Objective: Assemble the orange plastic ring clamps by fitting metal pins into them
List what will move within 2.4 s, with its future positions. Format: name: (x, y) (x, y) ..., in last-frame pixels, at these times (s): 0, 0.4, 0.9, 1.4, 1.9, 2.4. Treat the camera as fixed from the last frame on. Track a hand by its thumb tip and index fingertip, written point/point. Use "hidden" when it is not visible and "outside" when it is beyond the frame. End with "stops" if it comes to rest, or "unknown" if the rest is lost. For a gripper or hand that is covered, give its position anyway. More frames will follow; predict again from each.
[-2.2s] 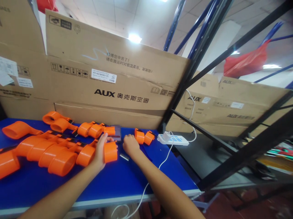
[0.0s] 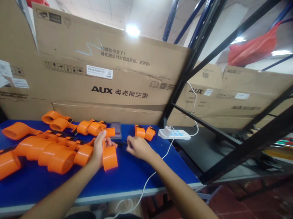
orange plastic ring clamp: (110, 156) (111, 157) (111, 156) (110, 158) (115, 161) (109, 159)
metal pin: (125, 143) (121, 129) (123, 130) (124, 132) (116, 134) (113, 132)
left hand: (107, 131)/(108, 139) (109, 132)/(110, 141) (109, 131)/(111, 143) (113, 132)/(113, 143) (116, 136)/(116, 139) (107, 131)/(111, 143)
right hand: (129, 144)/(128, 144) (125, 128)/(124, 125) (125, 131)/(125, 129) (126, 133)/(126, 132) (123, 140)/(120, 127) (120, 145)/(119, 142)

